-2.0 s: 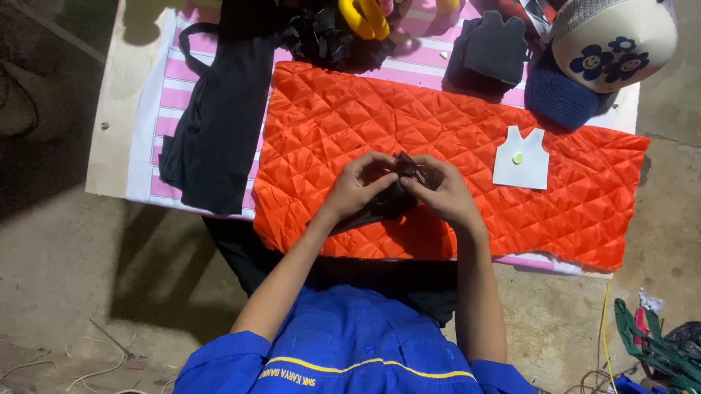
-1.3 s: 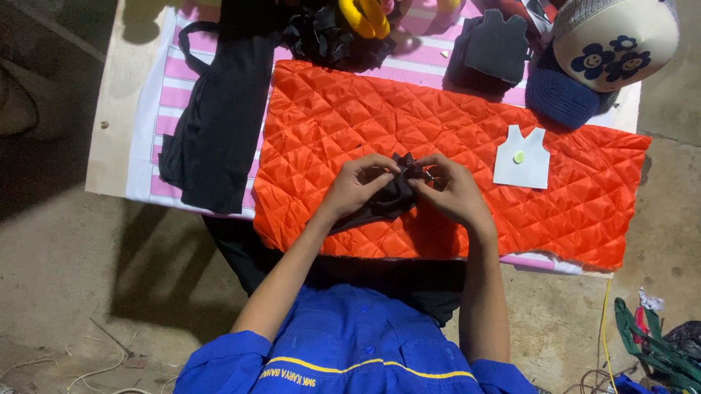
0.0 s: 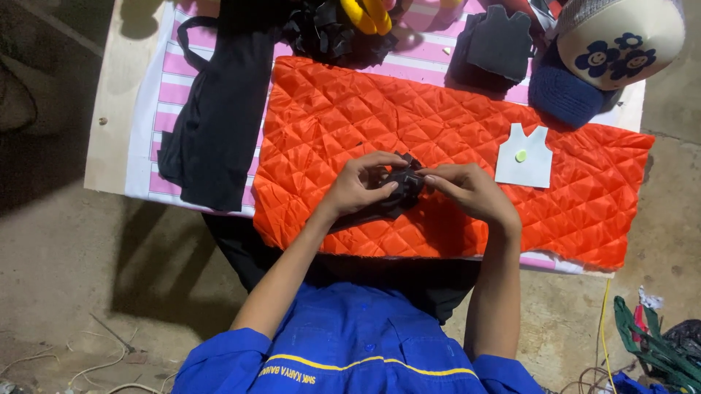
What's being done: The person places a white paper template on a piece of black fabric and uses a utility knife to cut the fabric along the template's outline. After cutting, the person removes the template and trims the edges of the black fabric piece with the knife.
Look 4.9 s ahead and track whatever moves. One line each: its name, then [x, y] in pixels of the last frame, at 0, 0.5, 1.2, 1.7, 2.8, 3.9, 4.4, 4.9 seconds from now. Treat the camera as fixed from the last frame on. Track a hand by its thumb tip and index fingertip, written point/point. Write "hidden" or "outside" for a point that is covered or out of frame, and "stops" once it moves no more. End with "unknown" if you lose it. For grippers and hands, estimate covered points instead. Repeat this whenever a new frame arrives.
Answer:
thread snips: [416, 178] [417, 178] [410, 179] [410, 180] [408, 179] [435, 182] [469, 176] [463, 153]
left hand: [399, 186]/[406, 161] [398, 186]/[407, 160] [398, 191]/[409, 168] [397, 191]/[410, 169] [399, 192]/[412, 167] [396, 186]/[392, 175] [400, 196]/[400, 172] [398, 181]/[404, 162]
right hand: [423, 179]/[411, 180] [423, 180]/[412, 181] [414, 184]/[406, 194] [413, 186]/[412, 203] [411, 183]/[406, 197] [419, 187]/[419, 170] [434, 180]/[444, 174] [436, 151]/[443, 145]

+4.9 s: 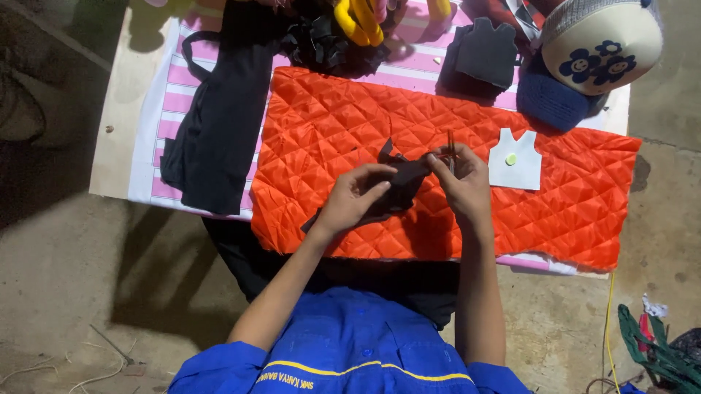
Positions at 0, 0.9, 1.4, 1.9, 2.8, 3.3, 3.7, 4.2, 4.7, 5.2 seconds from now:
black vest-shaped fabric cutout: [403, 183] [403, 190] [417, 184] [421, 183] [440, 152] [508, 28] [497, 37] stops
left hand: [390, 184]/[395, 165] [397, 195]/[404, 184] [418, 207]/[422, 173] [422, 178]/[433, 169] [430, 132]/[434, 132] [474, 49]/[484, 40] [465, 57]/[475, 49] [465, 64]/[471, 54] [485, 64]/[491, 49] [481, 71]/[496, 49]
right hand: [426, 154]/[432, 148] [421, 182]/[412, 175] [441, 176]/[427, 186] [442, 172]/[432, 184] [473, 150]/[467, 147] [527, 52]/[528, 43] [517, 60]/[518, 54] [506, 60]/[513, 52] [499, 54]/[504, 36] [496, 61]/[502, 44]

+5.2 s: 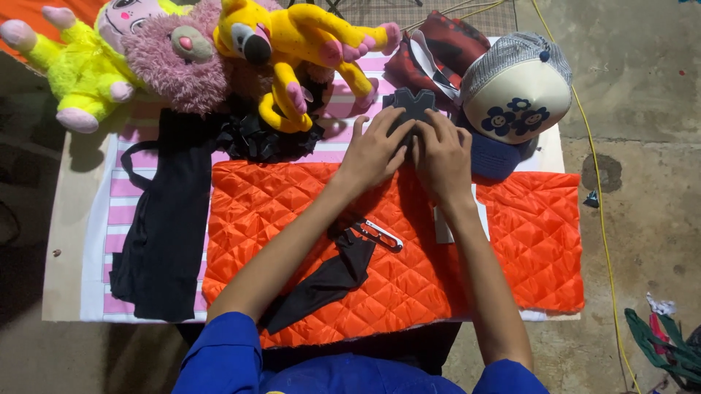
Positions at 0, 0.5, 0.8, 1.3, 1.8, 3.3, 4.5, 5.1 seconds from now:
black vest-shaped fabric cutout: [413, 112] [402, 121] stops
black fabric strip: [325, 283] [346, 261] [345, 265] [331, 256] [348, 286] [336, 263] [341, 259] [341, 259]
small black fabric scrap: [334, 231] [334, 231] [334, 231] [334, 231] [334, 231] hidden [259, 213] hidden
thread snips: [376, 233] [376, 233] [365, 227] [392, 225] stops
left hand: [405, 146]/[415, 125] [351, 274]/[345, 242] [334, 272]/[337, 267] [317, 270]/[304, 232] [328, 318]/[321, 271] [310, 251]/[315, 245] [261, 231]/[266, 221] [250, 158]/[247, 139]
right hand: [416, 137]/[417, 122] [361, 241]/[361, 222] [373, 238]/[371, 227] [327, 259]/[325, 257] [346, 294]/[346, 281] [320, 249]/[322, 229] [263, 235]/[255, 227] [254, 152]/[250, 138]

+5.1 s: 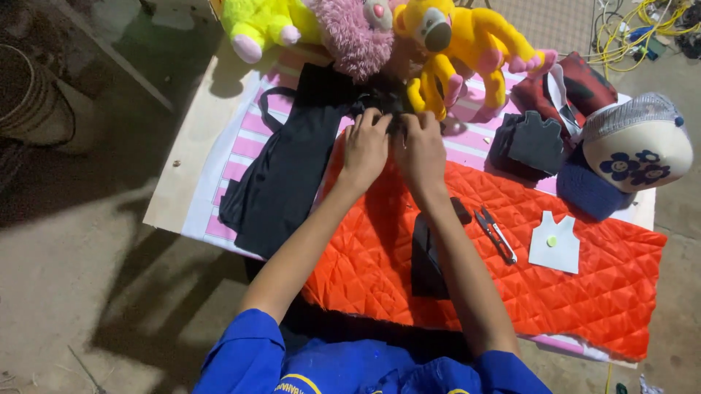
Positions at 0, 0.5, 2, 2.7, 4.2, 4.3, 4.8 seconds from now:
black fabric strip: [428, 254] [428, 254] [433, 261] [442, 272] [443, 275] [442, 275] [450, 297]
thread snips: [496, 235] [496, 235] [520, 265] outside stops
left hand: [385, 137]/[391, 118] [391, 147]/[394, 122] [454, 249]/[453, 236] [461, 265]/[461, 234] [473, 272]/[475, 262] [465, 266]/[469, 260] [451, 293]/[461, 278]
right hand: [399, 132]/[402, 118] [396, 163]/[395, 135] [470, 255]/[482, 239] [466, 266]/[479, 258] [474, 267]/[481, 245] [475, 269]/[483, 246] [488, 300]/[484, 288]

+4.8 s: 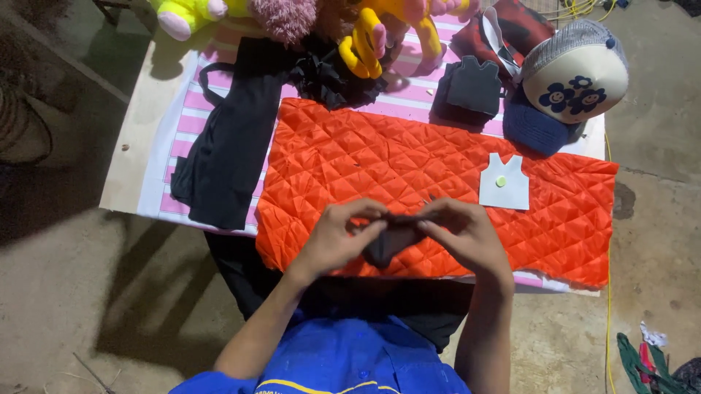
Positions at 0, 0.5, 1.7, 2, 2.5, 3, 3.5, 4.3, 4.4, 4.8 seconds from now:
black fabric strip: [392, 236] [384, 190] [435, 279] [414, 225] [411, 205] [410, 210] [406, 195] [424, 195] [365, 180] [365, 180]
left hand: [381, 225]/[389, 210] [380, 172]/[376, 139] [385, 286]/[392, 279] [393, 188]/[394, 179] [400, 199]/[400, 165] [397, 182]/[391, 153] [393, 136]/[387, 121] [414, 232]/[412, 191] [417, 233]/[412, 190] [435, 181]/[427, 162]
right hand: [416, 227]/[411, 216] [408, 152]/[415, 131] [427, 272]/[417, 253] [418, 176]/[419, 159] [410, 178]/[411, 163] [418, 167]/[429, 152] [427, 139]/[429, 132] [428, 200]/[438, 195] [432, 202]/[441, 196] [465, 166]/[478, 159]

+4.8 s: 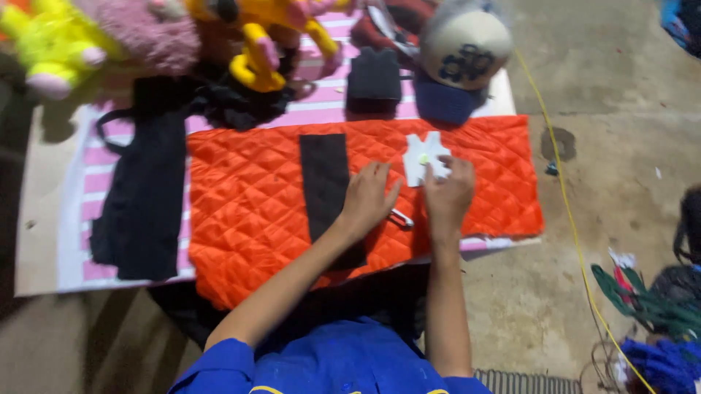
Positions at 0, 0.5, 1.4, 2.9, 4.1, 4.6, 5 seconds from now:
white vest-shaped paper template: [426, 160] [381, 133] [327, 172] [360, 174] [366, 178] stops
small yellow-green chalk: [423, 159] [391, 174] [348, 195] hidden hidden hidden [361, 172]
left hand: [401, 183]/[392, 166] [369, 156]/[358, 142] [334, 176]/[333, 169] [360, 222]/[352, 160] [351, 192]/[354, 167] [370, 190]/[376, 173] [371, 189]/[378, 170]
right hand: [427, 166]/[439, 158] [382, 149]/[380, 150] [398, 199]/[392, 201] [358, 202]/[360, 205] [360, 203]/[362, 206] [400, 172]/[396, 178] [387, 173]/[387, 168]

